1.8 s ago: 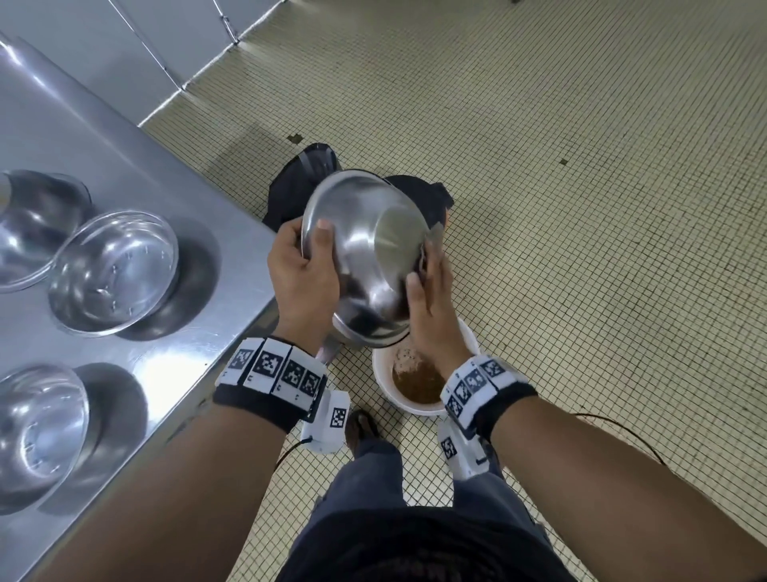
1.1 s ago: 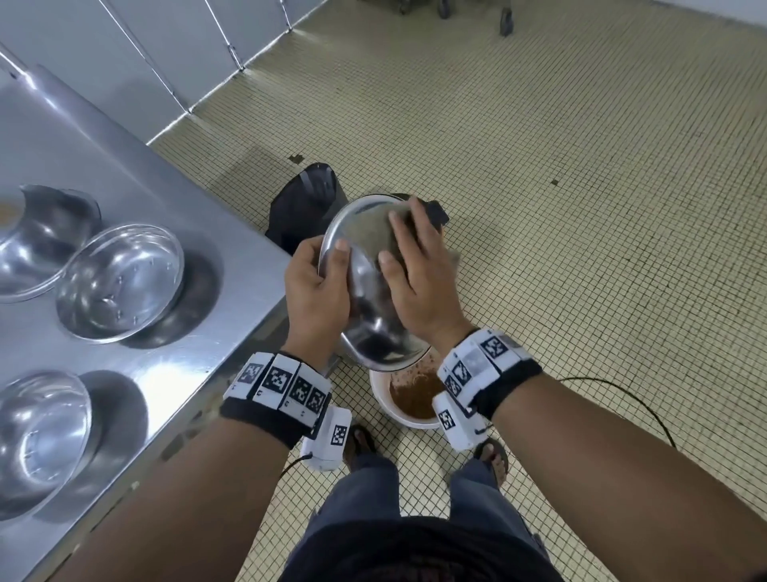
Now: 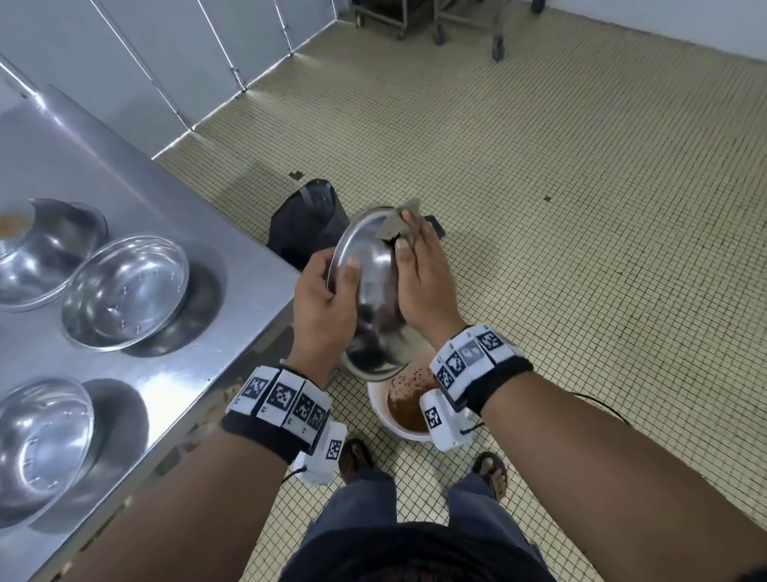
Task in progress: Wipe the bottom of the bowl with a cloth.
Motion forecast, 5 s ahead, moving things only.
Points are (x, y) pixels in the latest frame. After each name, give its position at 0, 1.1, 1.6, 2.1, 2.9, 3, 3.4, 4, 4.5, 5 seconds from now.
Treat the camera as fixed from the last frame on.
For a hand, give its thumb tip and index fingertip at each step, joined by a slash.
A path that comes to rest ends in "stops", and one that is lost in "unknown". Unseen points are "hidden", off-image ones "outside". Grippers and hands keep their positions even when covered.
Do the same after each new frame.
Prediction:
stainless steel bowl: (378, 293) (369, 240) (376, 214) (383, 211) (381, 219) (382, 220) (378, 225) (390, 229) (396, 246) (392, 247)
grey-brown cloth: (400, 223) (398, 79) (439, 114) (448, 164) (432, 170) (424, 176) (434, 191) (429, 214) (459, 226) (458, 189)
left hand: (348, 258)/(350, 256) (325, 188)/(322, 181) (330, 155)/(332, 150) (323, 130)/(327, 128) (331, 127)/(335, 148) (335, 129)/(341, 153) (339, 137)/(346, 154) (352, 137)/(358, 158) (353, 147)/(358, 168) (357, 153)/(361, 177)
right hand: (404, 240)/(407, 212) (410, 96)/(392, 44) (433, 50)/(432, 20) (428, 81)/(410, 89) (407, 146)/(418, 104) (401, 156)/(408, 106) (427, 167)/(419, 92) (402, 144)/(418, 108) (454, 105)/(437, 145) (436, 27)/(474, 96)

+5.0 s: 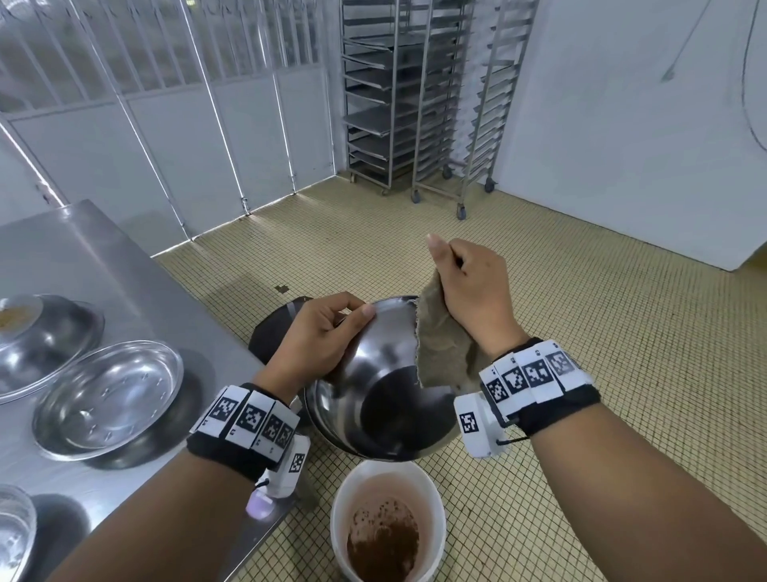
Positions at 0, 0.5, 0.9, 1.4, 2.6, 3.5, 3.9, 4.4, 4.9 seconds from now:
stainless steel bowl: (389, 378) (394, 376) (394, 361) (386, 344) (385, 336) (387, 351) (371, 370) (375, 362) (372, 354)
grey-brown cloth: (443, 338) (444, 347) (440, 341) (450, 339) (449, 323) (449, 326) (402, 334) (421, 335) (419, 327)
left hand: (370, 305)/(370, 321) (366, 300)/(367, 318) (360, 289)/(358, 308) (329, 276)/(333, 298) (316, 273)/(323, 300) (330, 278)/(331, 304) (336, 297)/(332, 318) (334, 287)/(332, 307) (333, 281)/(329, 307)
right hand: (431, 238)/(455, 279) (419, 294)/(427, 318) (421, 286)/(422, 304) (442, 276)/(440, 305) (458, 279)/(454, 302) (443, 281)/(445, 303) (385, 293)/(394, 307) (411, 285)/(413, 307) (411, 281)/(412, 300)

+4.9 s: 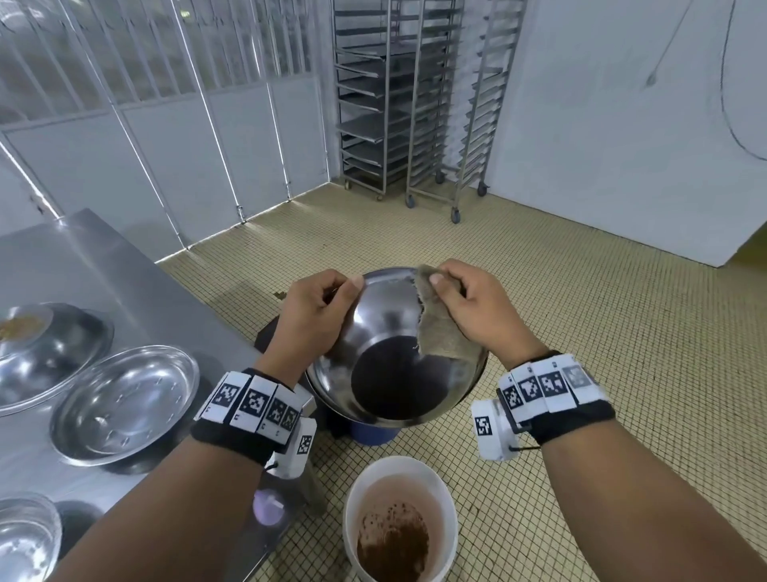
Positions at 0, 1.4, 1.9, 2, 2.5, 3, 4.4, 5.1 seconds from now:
grey-brown cloth: (441, 319) (459, 323) (473, 332) (466, 333) (459, 334) (459, 333) (474, 338) (472, 336)
left hand: (357, 277)/(353, 303) (348, 276)/(348, 301) (345, 284)/(340, 308) (362, 280)/(354, 303) (362, 272)/(356, 300) (349, 271)/(343, 302) (326, 270)/(326, 305) (358, 266)/(354, 300)
right hand: (432, 276)/(433, 294) (456, 275)/(453, 297) (475, 280)/(473, 306) (463, 284)/(461, 306) (462, 285)/(463, 311) (462, 288)/(465, 317) (481, 289)/(473, 312) (480, 291)/(476, 316)

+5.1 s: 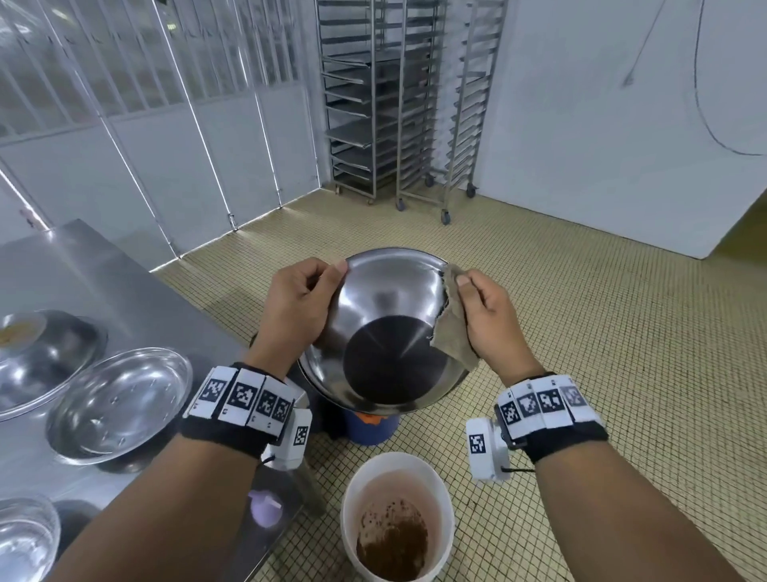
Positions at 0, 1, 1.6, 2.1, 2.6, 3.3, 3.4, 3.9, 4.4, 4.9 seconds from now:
stainless steel bowl: (386, 330) (386, 331) (389, 333) (381, 340) (378, 333) (387, 339) (397, 345) (399, 344) (396, 347) (386, 330)
left hand: (341, 258)/(338, 290) (336, 261)/(333, 290) (330, 269)/(331, 296) (339, 263)/(334, 292) (331, 260)/(331, 284) (342, 271)/(330, 308) (354, 272)/(340, 308) (356, 270)/(340, 306) (355, 275)/(343, 299) (340, 256)/(331, 288)
right hand: (458, 279)/(455, 302) (458, 280)/(459, 306) (464, 282)/(463, 307) (453, 285)/(453, 310) (461, 291)/(454, 316) (449, 278)/(437, 284) (434, 268)/(419, 263) (436, 267)/(427, 277) (453, 274)/(445, 294) (466, 280)/(454, 302)

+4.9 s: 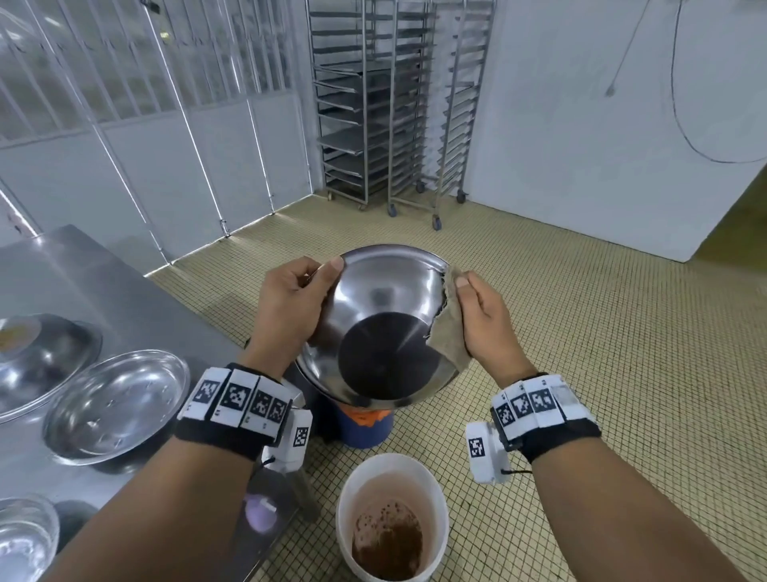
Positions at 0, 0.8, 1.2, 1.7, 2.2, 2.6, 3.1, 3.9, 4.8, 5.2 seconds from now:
stainless steel bowl: (381, 326) (382, 317) (393, 304) (394, 330) (393, 321) (391, 321) (387, 329) (355, 313) (390, 339) (388, 359)
grey-brown cloth: (448, 324) (448, 313) (449, 294) (435, 306) (436, 298) (445, 308) (433, 310) (378, 333) (365, 343) (405, 272)
left hand: (337, 256)/(329, 286) (334, 252)/(329, 284) (327, 248)/(327, 281) (367, 261)/(356, 285) (352, 254)/(345, 281) (353, 257)/(344, 286) (354, 261)/(342, 292) (338, 289)/(345, 292) (326, 324)/(339, 295) (348, 322)/(353, 305)
right hand: (457, 279)/(446, 299) (454, 271)/(450, 292) (454, 249)/(448, 268) (427, 263)/(422, 276) (432, 253)/(425, 265) (444, 263)/(438, 280) (428, 265)/(424, 279) (395, 304)/(384, 311) (385, 351)/(370, 329) (401, 302)/(396, 290)

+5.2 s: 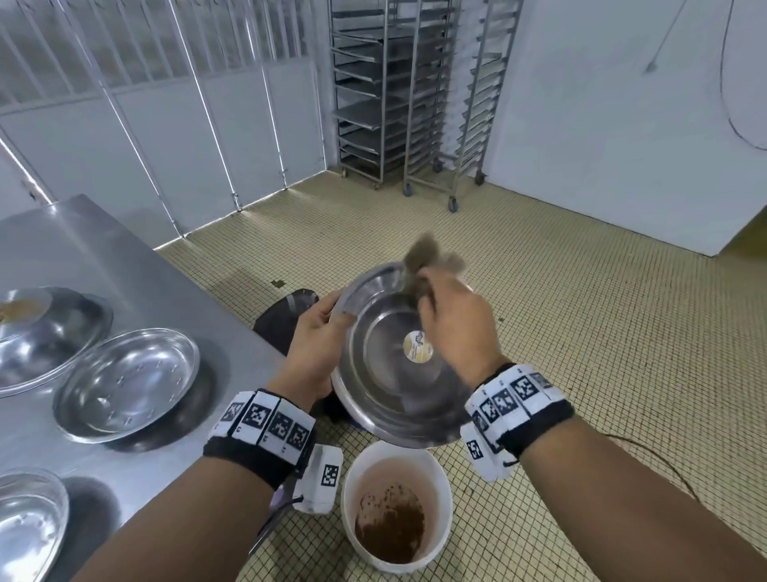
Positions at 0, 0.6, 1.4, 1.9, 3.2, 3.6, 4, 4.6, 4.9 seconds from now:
stainless steel bowl: (405, 355) (390, 332) (391, 325) (377, 318) (391, 342) (388, 346) (408, 336) (405, 376) (399, 361)
grey-brown cloth: (428, 262) (408, 358) (384, 371) (420, 310) (441, 228) (398, 306) (420, 290) (430, 313) (431, 300)
left hand: (364, 313)/(370, 296) (334, 307)/(342, 287) (338, 301)/(348, 285) (328, 292)/(339, 279) (342, 300)/(353, 293) (337, 302)/(348, 296) (347, 293)/(359, 283) (356, 317)/(371, 308) (357, 300)/(367, 297)
right hand: (422, 294)/(417, 281) (424, 362)/(402, 347) (397, 395)/(377, 371) (429, 314)/(419, 305) (451, 246)/(450, 224) (401, 297)/(412, 271) (407, 291)/(422, 245) (419, 311)/(436, 294) (430, 295)/(441, 293)

